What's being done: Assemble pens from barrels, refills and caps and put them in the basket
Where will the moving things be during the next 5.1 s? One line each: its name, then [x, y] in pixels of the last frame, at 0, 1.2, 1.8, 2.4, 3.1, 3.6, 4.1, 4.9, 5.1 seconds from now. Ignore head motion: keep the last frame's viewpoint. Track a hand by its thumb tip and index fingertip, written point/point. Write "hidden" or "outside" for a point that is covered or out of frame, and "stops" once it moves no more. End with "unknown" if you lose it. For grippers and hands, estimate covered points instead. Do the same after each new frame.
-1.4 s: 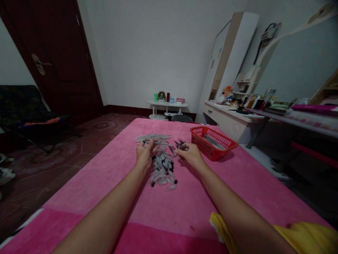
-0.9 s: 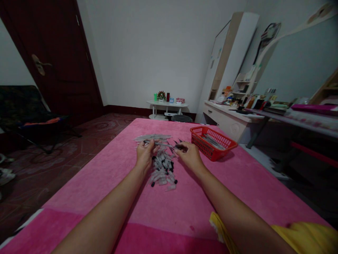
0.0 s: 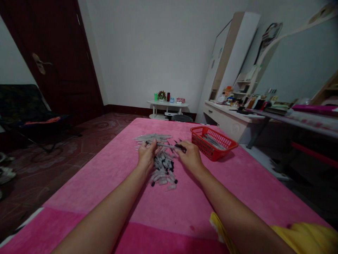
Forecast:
translucent grey pen: [160, 145] hidden [217, 138] hidden hidden hidden hidden hidden hidden
left hand: [157, 138]/[154, 141] [161, 140]/[157, 139] [150, 150]/[153, 149] [152, 153]/[153, 152] [153, 153]/[155, 153] [152, 153]/[155, 153] [151, 152]/[153, 148] [152, 152]/[159, 148] [158, 152]/[165, 149]

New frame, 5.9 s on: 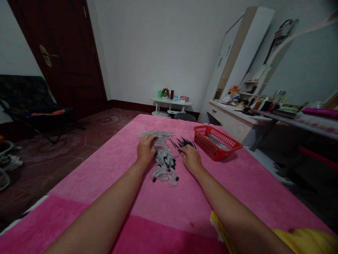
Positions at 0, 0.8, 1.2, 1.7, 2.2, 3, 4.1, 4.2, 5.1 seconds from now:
translucent grey pen: [156, 142] [156, 143] [161, 144] [166, 148] [168, 150] [169, 150] [170, 150] [170, 150] [151, 135]
left hand: [155, 141]/[159, 139] [156, 142]/[160, 140] [162, 145]/[167, 144] [168, 150]/[173, 148] [168, 152]/[175, 150] [169, 153]/[176, 151] [171, 152]/[176, 151] [171, 152]/[176, 151] [153, 135]/[148, 135]
right hand: [183, 153]/[178, 150] [175, 166]/[172, 163] [176, 154]/[176, 153] [177, 152]/[176, 150] [178, 152]/[176, 151] [177, 151]/[178, 154] [177, 151]/[178, 157] [177, 151]/[177, 157] [173, 172]/[172, 166]

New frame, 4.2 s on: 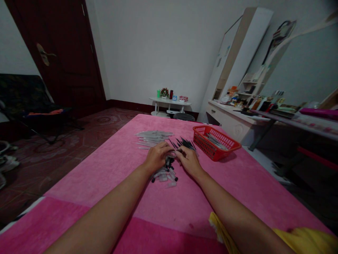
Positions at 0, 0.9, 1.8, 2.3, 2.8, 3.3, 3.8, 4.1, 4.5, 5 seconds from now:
translucent grey pen: [169, 150] [150, 136] [156, 140] [157, 142] [159, 143] stops
clear pen cap: hidden hidden [177, 155] [180, 150] [179, 152] [177, 151] [176, 150] [179, 148] [181, 145] [177, 146]
left hand: [170, 152]/[175, 151] [152, 135]/[147, 135] [154, 136]/[152, 138] [156, 137]/[155, 138] [158, 137]/[156, 139] stops
right hand: [176, 151]/[176, 157] [172, 172]/[171, 166] [177, 156]/[181, 153] [181, 149]/[182, 148] [179, 153]/[179, 152] [177, 152]/[176, 150] [178, 153]/[177, 151] [180, 148]/[181, 146] [182, 146]/[185, 145] [179, 147]/[182, 146]

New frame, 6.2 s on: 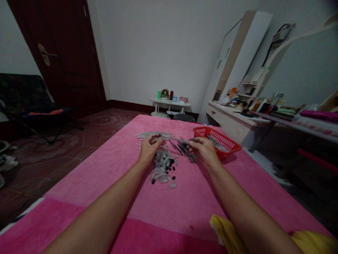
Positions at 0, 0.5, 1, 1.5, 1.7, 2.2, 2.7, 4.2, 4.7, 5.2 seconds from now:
translucent grey pen: [177, 140] [220, 140] hidden hidden hidden hidden hidden hidden hidden hidden
left hand: [162, 139]/[160, 137] [153, 148]/[154, 147] [151, 146]/[153, 146] [155, 146]/[159, 144] [154, 146]/[158, 143] [154, 145]/[157, 143] [154, 145]/[157, 143] [157, 144]/[161, 143] [163, 148]/[167, 146] [162, 147]/[165, 146]
right hand: [190, 142]/[190, 142] [227, 140]/[229, 139] [186, 155]/[184, 152] [189, 154]/[189, 154] [187, 152]/[186, 151] [187, 152]/[186, 152] [187, 152]/[186, 151] [174, 170]/[172, 167] [180, 156]/[179, 156] [174, 156]/[172, 155]

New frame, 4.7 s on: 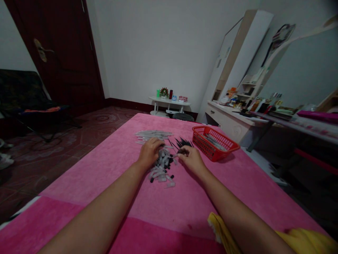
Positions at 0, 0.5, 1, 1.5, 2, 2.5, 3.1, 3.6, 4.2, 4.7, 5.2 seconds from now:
translucent grey pen: [160, 145] [160, 144] [162, 146] [164, 148] [166, 151] stops

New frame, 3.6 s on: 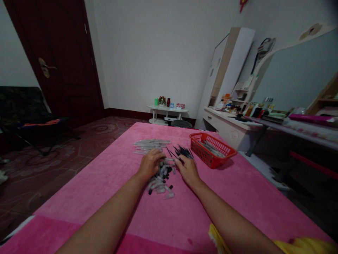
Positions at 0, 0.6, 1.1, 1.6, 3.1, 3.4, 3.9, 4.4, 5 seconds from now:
translucent grey pen: [166, 159] [166, 159] [166, 159] [166, 159] [150, 150] [150, 150] [151, 151] [152, 151] [154, 151]
clear pen cap: hidden hidden hidden hidden hidden hidden hidden [173, 169] [176, 159]
left hand: [163, 159]/[167, 158] [163, 159]/[167, 158] [162, 159]/[167, 158] [163, 159]/[167, 158] [153, 147]/[149, 147] [153, 147]/[150, 147] [154, 148]/[150, 147] [155, 148]/[152, 147] [157, 149]/[154, 148]
right hand: [176, 159]/[176, 164] [175, 160]/[175, 164] [176, 160]/[176, 163] [176, 159]/[176, 165] [174, 170]/[172, 169] [175, 182]/[171, 181] [173, 171]/[178, 170] [173, 172]/[175, 168] [176, 158]/[178, 156]

